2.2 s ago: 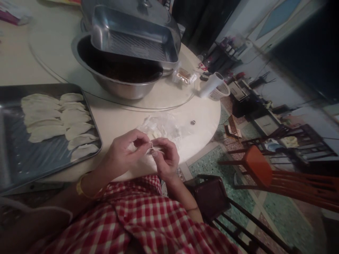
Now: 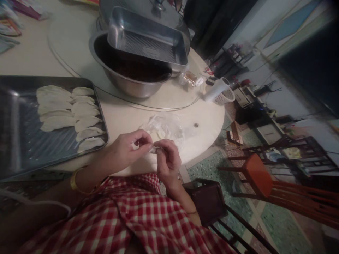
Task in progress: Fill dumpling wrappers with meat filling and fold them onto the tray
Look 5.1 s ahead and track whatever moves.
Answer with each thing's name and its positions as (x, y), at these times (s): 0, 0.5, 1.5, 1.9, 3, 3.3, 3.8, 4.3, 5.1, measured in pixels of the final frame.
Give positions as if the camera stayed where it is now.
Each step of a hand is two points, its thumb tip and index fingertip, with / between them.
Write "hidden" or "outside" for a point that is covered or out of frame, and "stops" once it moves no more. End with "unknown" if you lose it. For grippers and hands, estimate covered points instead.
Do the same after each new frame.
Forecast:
folded dumpling: (153, 148) (154, 146) (155, 145) (159, 144) (167, 147) (170, 147) (166, 146) (168, 145) (169, 151)
left hand: (150, 144)/(150, 145) (152, 143)/(153, 145) (148, 145)/(147, 148) (157, 145)/(160, 138) (163, 149)/(165, 142) (163, 148)/(164, 139) (165, 149)/(164, 139) (164, 145)/(163, 139) (170, 154)/(170, 154)
right hand: (160, 151)/(157, 145) (162, 147)/(159, 142) (164, 148)/(162, 142) (159, 151)/(164, 136) (177, 146)/(177, 140) (183, 150)/(182, 143) (174, 160)/(173, 149) (183, 158)/(184, 152) (178, 152)/(176, 150)

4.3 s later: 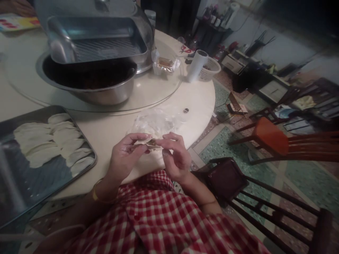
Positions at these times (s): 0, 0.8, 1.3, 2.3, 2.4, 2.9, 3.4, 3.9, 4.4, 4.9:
folded dumpling: (148, 143) (152, 149) (152, 150) (158, 147) (159, 148) (160, 150) (159, 150) (159, 152) (163, 153) (159, 151)
left hand: (146, 144)/(145, 138) (155, 151)/(155, 151) (156, 151)/(160, 146) (157, 145)/(158, 142) (158, 147)/(158, 143) (160, 151)/(162, 151) (160, 149)/(161, 149) (161, 151)/(162, 149) (162, 145)/(166, 145) (156, 145)/(163, 134)
right hand: (166, 151)/(160, 147) (162, 147)/(158, 146) (161, 155)/(156, 150) (167, 151)/(167, 147) (169, 151)/(168, 147) (168, 148)/(166, 147) (169, 153)/(164, 151) (167, 153)/(166, 149) (164, 157)/(171, 137) (165, 154)/(159, 143)

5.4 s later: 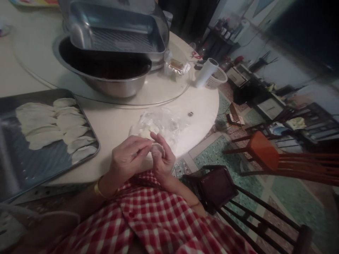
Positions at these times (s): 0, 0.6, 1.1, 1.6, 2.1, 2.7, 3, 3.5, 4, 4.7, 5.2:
folded dumpling: (155, 149) (146, 149) (133, 148) (116, 152) (106, 155) (98, 157) (93, 165) (31, 156) (49, 149) (50, 151) (46, 150)
left hand: (149, 147)/(154, 146) (141, 145)/(146, 140) (125, 149)/(126, 140) (108, 154)/(109, 146) (99, 155)/(96, 141) (101, 155)/(102, 144) (93, 162)/(100, 155) (15, 157)/(25, 156) (40, 148)/(46, 150) (45, 149)/(51, 150) (15, 149)/(20, 146)
right hand: (153, 152)/(153, 135) (151, 150)/(143, 135) (144, 145)/(139, 132) (125, 151)/(119, 136) (121, 147)/(111, 134) (118, 136)/(98, 133) (109, 142)/(91, 140) (119, 139)/(107, 132) (134, 134)/(121, 128) (148, 132)/(138, 126) (173, 134)/(171, 132)

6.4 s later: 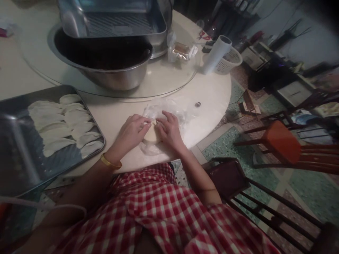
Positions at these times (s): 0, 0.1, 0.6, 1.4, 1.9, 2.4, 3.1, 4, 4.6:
left hand: (149, 124)/(151, 123) (150, 124)/(152, 123) (152, 124)/(156, 120) (152, 124)/(156, 121) (153, 124)/(156, 121) (154, 124)/(156, 121) (152, 124)/(155, 122) (151, 125)/(154, 124) (142, 124)/(153, 124)
right hand: (157, 125)/(155, 121) (157, 125)/(155, 121) (158, 125)/(155, 123) (159, 125)/(155, 123) (159, 125)/(156, 124) (158, 125)/(156, 125) (156, 125)/(156, 124) (155, 130)/(154, 130) (147, 138)/(145, 137)

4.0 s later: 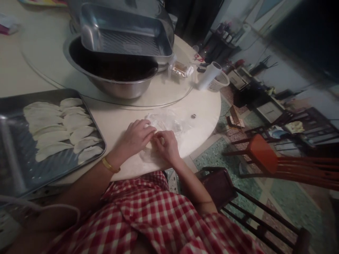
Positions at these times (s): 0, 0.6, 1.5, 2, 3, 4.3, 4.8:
round dumpling wrapper: (151, 142) (150, 137) (154, 138) (143, 131) (132, 113) (130, 118) (131, 119)
left hand: (152, 133)/(155, 132) (144, 132)/(153, 132) (152, 132)/(151, 132) (133, 118)/(156, 128) (128, 109)/(137, 103) (131, 115)/(143, 113) (132, 116)/(143, 114)
right hand: (155, 138)/(154, 138) (148, 145)/(146, 145) (161, 130)/(163, 129) (150, 146)/(144, 146) (157, 69)/(156, 67) (137, 69)/(140, 79) (136, 71)/(138, 77)

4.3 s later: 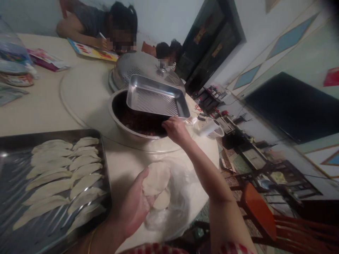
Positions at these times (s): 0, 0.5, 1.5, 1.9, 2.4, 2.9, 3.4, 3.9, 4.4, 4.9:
round dumpling wrapper: (156, 178) (157, 179) (154, 175) (154, 175) (155, 177) (154, 176) stops
metal spoon: hidden hidden (168, 123) (165, 125) (162, 126) (168, 122) (173, 126) (172, 169) (174, 168) (181, 158)
portion of meat filling: hidden hidden hidden hidden (148, 131) (155, 124) (159, 128) (156, 174) (157, 172) (155, 174)
left hand: (152, 169)/(162, 166) (153, 170)/(162, 167) (150, 167)/(159, 162) (151, 167)/(160, 163) (151, 168)/(159, 164) (150, 167)/(159, 163) (141, 165)/(155, 159) (143, 164)/(157, 160) (147, 165)/(160, 160) (145, 164)/(156, 158)
right hand: (163, 124)/(162, 129) (160, 123)/(159, 126) (185, 122)/(185, 129) (165, 121)/(168, 129) (172, 118)/(173, 125) (182, 118)/(182, 124) (194, 120)/(195, 128) (194, 165)/(188, 174) (195, 167)/(185, 162) (209, 154)/(201, 153)

